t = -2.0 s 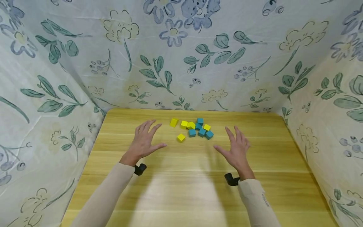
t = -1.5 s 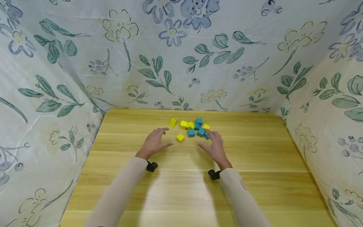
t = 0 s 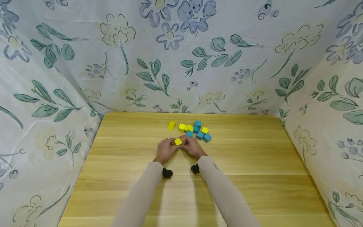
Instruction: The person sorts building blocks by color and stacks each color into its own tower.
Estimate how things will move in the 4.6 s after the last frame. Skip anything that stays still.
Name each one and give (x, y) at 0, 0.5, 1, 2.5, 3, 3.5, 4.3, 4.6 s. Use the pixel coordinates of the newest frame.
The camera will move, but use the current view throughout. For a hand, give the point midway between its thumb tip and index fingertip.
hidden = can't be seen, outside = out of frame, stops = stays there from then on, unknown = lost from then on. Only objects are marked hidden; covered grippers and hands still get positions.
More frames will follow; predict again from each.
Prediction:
yellow cube block: (178, 142) (169, 151) (164, 153) stops
yellow cube block: (205, 131) (205, 131) (205, 131) (205, 131) (205, 130) (206, 128) (205, 131) (189, 141)
left hand: (180, 145) (172, 153) (166, 156) stops
right hand: (181, 143) (174, 152) (168, 155) (212, 131) (209, 131) (210, 130) (208, 133) (193, 142)

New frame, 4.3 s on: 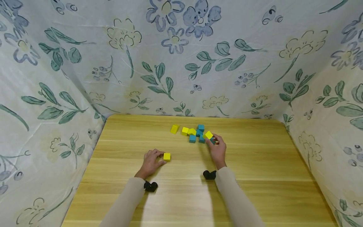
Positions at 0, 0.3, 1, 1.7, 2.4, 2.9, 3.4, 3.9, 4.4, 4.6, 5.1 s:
yellow cube block: (209, 135) (193, 144) (175, 156) stops
right hand: (212, 136) (196, 145) (178, 158) (176, 157) (177, 158) (189, 147) (196, 131) (195, 131) stops

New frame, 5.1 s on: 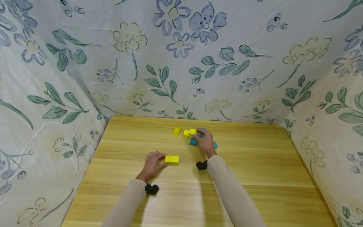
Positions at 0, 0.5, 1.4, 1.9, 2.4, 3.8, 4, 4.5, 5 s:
yellow cube block: (193, 132) (179, 147) (169, 155) stops
right hand: (196, 133) (183, 147) (173, 157) (172, 159) (171, 159) (193, 133) (191, 133) stops

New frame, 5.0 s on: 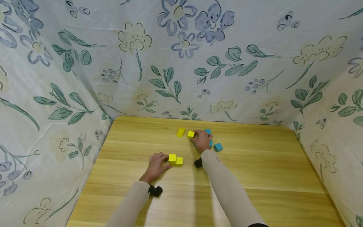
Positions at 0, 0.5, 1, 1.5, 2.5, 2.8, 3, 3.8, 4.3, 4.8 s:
yellow cube block: (191, 134) (191, 133) (188, 137) (182, 154) (180, 158) stops
right hand: (194, 135) (194, 134) (191, 138) (186, 154) (183, 159) (183, 159) (183, 159) (193, 157) (190, 144) (186, 136)

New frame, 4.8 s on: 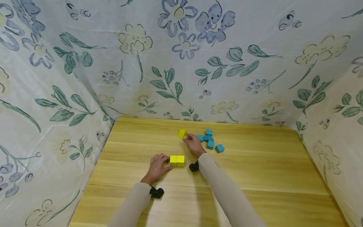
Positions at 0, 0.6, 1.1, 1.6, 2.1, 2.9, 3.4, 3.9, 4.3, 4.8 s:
yellow triangular block: (182, 134) (181, 131) (182, 131) (183, 134) (183, 138) (186, 145) (188, 151) (188, 150) (182, 152) (177, 156)
right hand: (187, 137) (183, 133) (186, 133) (187, 135) (188, 139) (191, 146) (194, 152) (194, 152) (188, 153) (183, 157)

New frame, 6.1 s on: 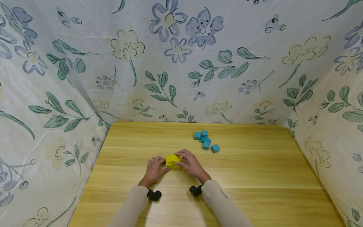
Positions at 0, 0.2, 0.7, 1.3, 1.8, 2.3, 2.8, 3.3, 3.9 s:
left hand: (171, 167) (171, 167) (171, 167) (167, 169) (181, 194) (205, 182) (215, 156) (218, 150) (218, 150)
right hand: (178, 159) (177, 159) (178, 159) (189, 161) (205, 168) (219, 167) (224, 153) (221, 149) (219, 149)

